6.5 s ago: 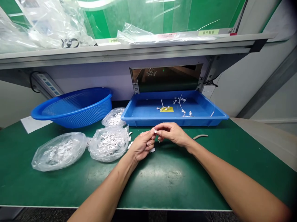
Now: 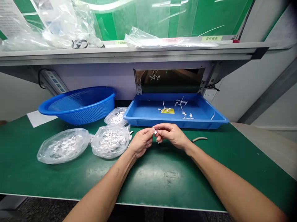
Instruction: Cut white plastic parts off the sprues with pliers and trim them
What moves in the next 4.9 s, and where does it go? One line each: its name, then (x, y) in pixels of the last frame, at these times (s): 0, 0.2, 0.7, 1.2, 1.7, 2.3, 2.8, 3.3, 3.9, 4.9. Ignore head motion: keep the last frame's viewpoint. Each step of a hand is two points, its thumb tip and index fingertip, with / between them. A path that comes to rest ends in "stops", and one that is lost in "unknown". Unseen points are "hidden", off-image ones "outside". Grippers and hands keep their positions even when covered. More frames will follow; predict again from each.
small white plastic part: (155, 131) (155, 132) (129, 128) hidden hidden hidden hidden hidden hidden hidden
left hand: (155, 129)/(156, 135) (155, 130)/(156, 136) (132, 123)/(131, 125) (153, 124)/(153, 130) (155, 126)/(153, 135) (156, 127)/(154, 137) (156, 127)/(155, 136) (155, 126)/(155, 136) (154, 126)/(156, 129) (156, 128)/(156, 134)
right hand: (157, 132)/(153, 129) (157, 133)/(153, 130) (149, 141)/(146, 138) (158, 130)/(155, 129) (155, 128)/(154, 127) (156, 129)/(154, 129) (157, 130)/(153, 131) (157, 130)/(154, 132) (155, 128)/(154, 127) (155, 129)/(153, 128)

